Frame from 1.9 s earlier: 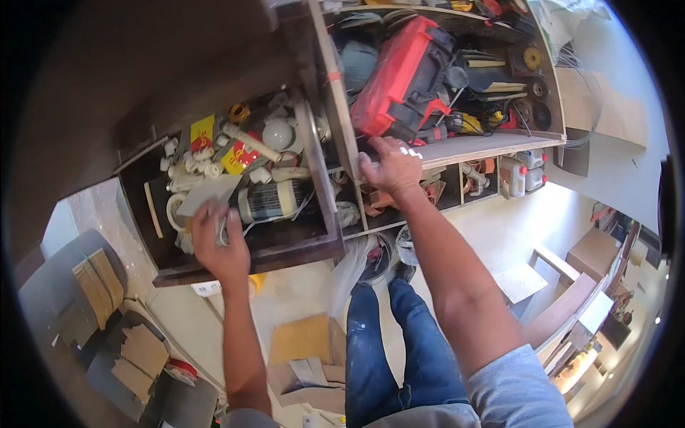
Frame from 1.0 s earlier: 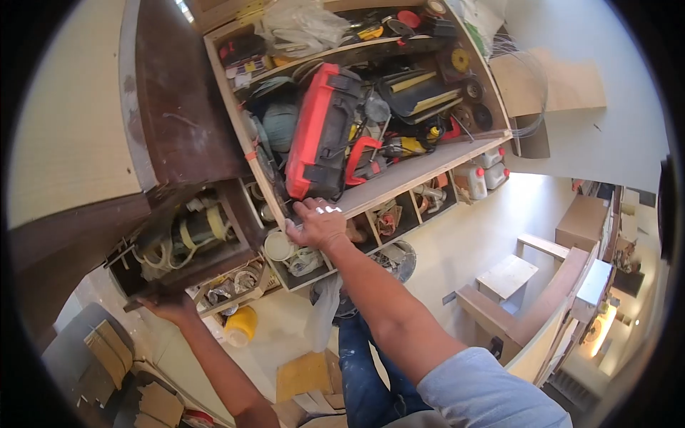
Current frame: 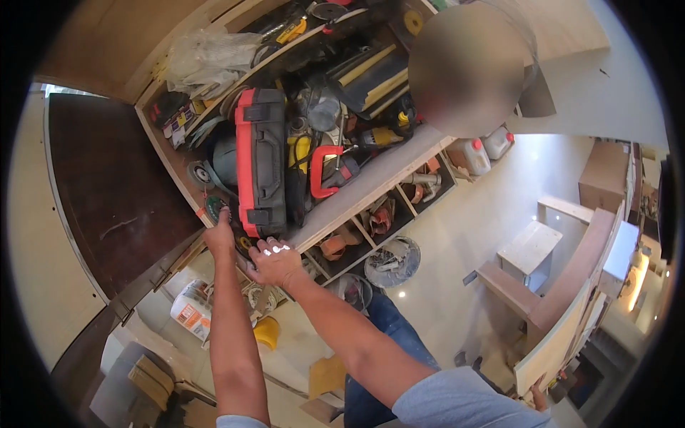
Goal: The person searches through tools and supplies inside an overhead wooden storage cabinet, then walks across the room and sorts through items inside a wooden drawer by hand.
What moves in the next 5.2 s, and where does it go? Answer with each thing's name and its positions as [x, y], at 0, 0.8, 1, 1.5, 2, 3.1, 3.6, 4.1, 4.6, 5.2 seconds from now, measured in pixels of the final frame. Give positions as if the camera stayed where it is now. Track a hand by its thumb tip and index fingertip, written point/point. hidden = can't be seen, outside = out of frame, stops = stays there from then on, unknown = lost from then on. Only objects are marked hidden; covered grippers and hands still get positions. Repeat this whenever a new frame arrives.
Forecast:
left hand: [226, 208]/[228, 220] [220, 216]/[223, 233] [219, 210]/[221, 221] [222, 195]/[218, 198] [231, 210]/[223, 213] [225, 210]/[222, 225] unknown
right hand: [252, 263]/[260, 253] [261, 286]/[262, 269] [323, 269]/[321, 251] [357, 348]/[358, 340] [351, 303]/[355, 289] [406, 134]/[437, 134] unknown

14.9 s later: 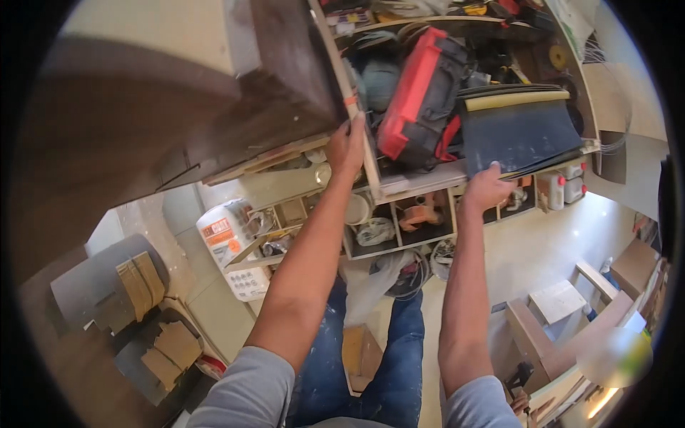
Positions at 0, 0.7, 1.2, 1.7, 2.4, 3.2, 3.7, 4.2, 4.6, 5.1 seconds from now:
stack of black and yellow sandpaper sheets: [519, 131] [516, 123] [518, 122] [515, 122] [514, 121] [525, 137] [368, 223] [277, 252] [270, 250] [263, 221]
light wooden drawer: [273, 158] [277, 156] [282, 172] [278, 176] [272, 195] stops
green plastic bag: hidden hidden [269, 168] [269, 168] [273, 178] [280, 176] stops
left hand: [355, 121]/[355, 135] [270, 158]/[279, 157] [283, 192]/[293, 192] [281, 205]/[274, 193] [286, 217]/[281, 207] [301, 218]/[292, 204] [257, 255]/[293, 246] [283, 283]/[274, 272] [279, 285]/[267, 276] [252, 246]/[249, 243]
right hand: [496, 162]/[506, 170] [493, 155]/[505, 169] [492, 155]/[504, 170] [492, 156]/[505, 170] [492, 157]/[507, 168] [516, 176]/[517, 183] [383, 288]/[401, 264] [303, 259]/[302, 251] [295, 248]/[296, 238] [283, 218]/[298, 210]

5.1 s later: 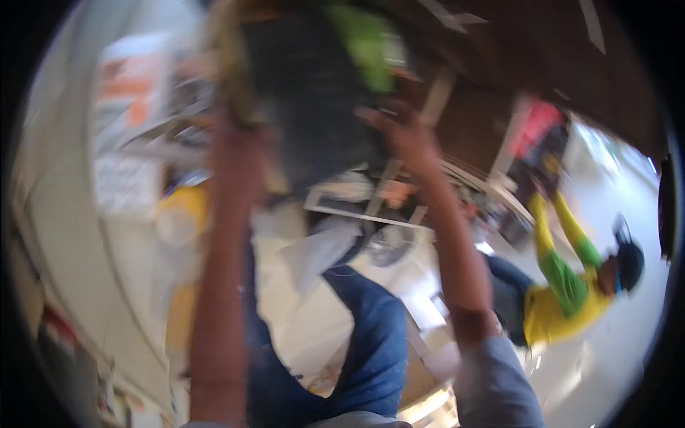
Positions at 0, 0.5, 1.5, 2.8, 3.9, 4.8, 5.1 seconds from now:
stack of black and yellow sandpaper sheets: [300, 91] [327, 24] [361, 37] hidden hidden hidden hidden
light wooden drawer: [396, 70] [396, 70] [398, 75] [395, 44] hidden hidden hidden
large crumpled clear plastic bag: hidden hidden [547, 62] [547, 62] [547, 62] [564, 63] [564, 70]
left hand: [266, 126]/[239, 116] [267, 59]/[265, 44] [319, 75]/[313, 77] outside [527, 58]/[542, 35] [530, 66]/[541, 31] [530, 66]/[540, 30]
right hand: [359, 114]/[366, 116] [405, 116]/[425, 97] [528, 191]/[511, 204] [528, 190]/[509, 200] [522, 188]/[513, 206] [554, 59]/[562, 64] [559, 65]/[559, 67]

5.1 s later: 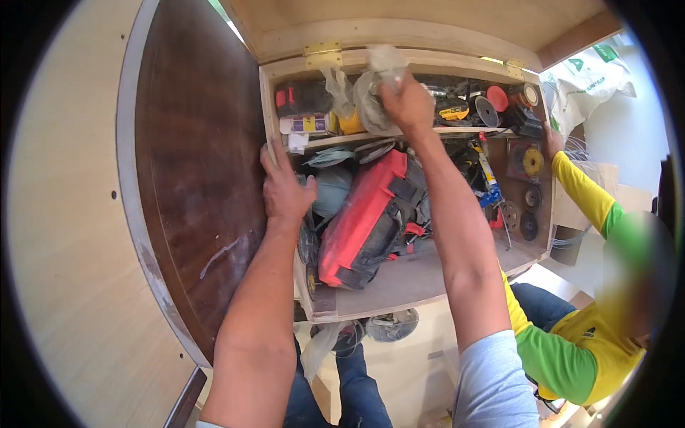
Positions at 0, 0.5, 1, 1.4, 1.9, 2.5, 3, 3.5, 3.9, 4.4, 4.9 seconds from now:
large crumpled clear plastic bag: [380, 94] [482, 90] [459, 89] [442, 90] [408, 80] stops
small clear plastic bag: [338, 91] [338, 91] [338, 91] [338, 91] [344, 89] [469, 79] [469, 79] hidden hidden hidden hidden
yellow power tool battery: [351, 122] [351, 122] [351, 122] [351, 122] [351, 122] [351, 122] [351, 118] [404, 79] [422, 68] [431, 77] [431, 77]
crumpled grey rag: hidden hidden hidden hidden hidden [322, 100] [322, 100] [322, 100] [322, 100] [331, 95] [340, 93]
right hand: [382, 85]/[398, 75] [493, 79]/[502, 77] [466, 99]/[479, 87] [456, 114]/[464, 100] [349, 82]/[365, 79] [390, 95]/[383, 71] [368, 126]/[355, 106] [403, 86]/[411, 65] [417, 78]/[438, 67] [370, 100]/[368, 90] [387, 88]/[383, 79]

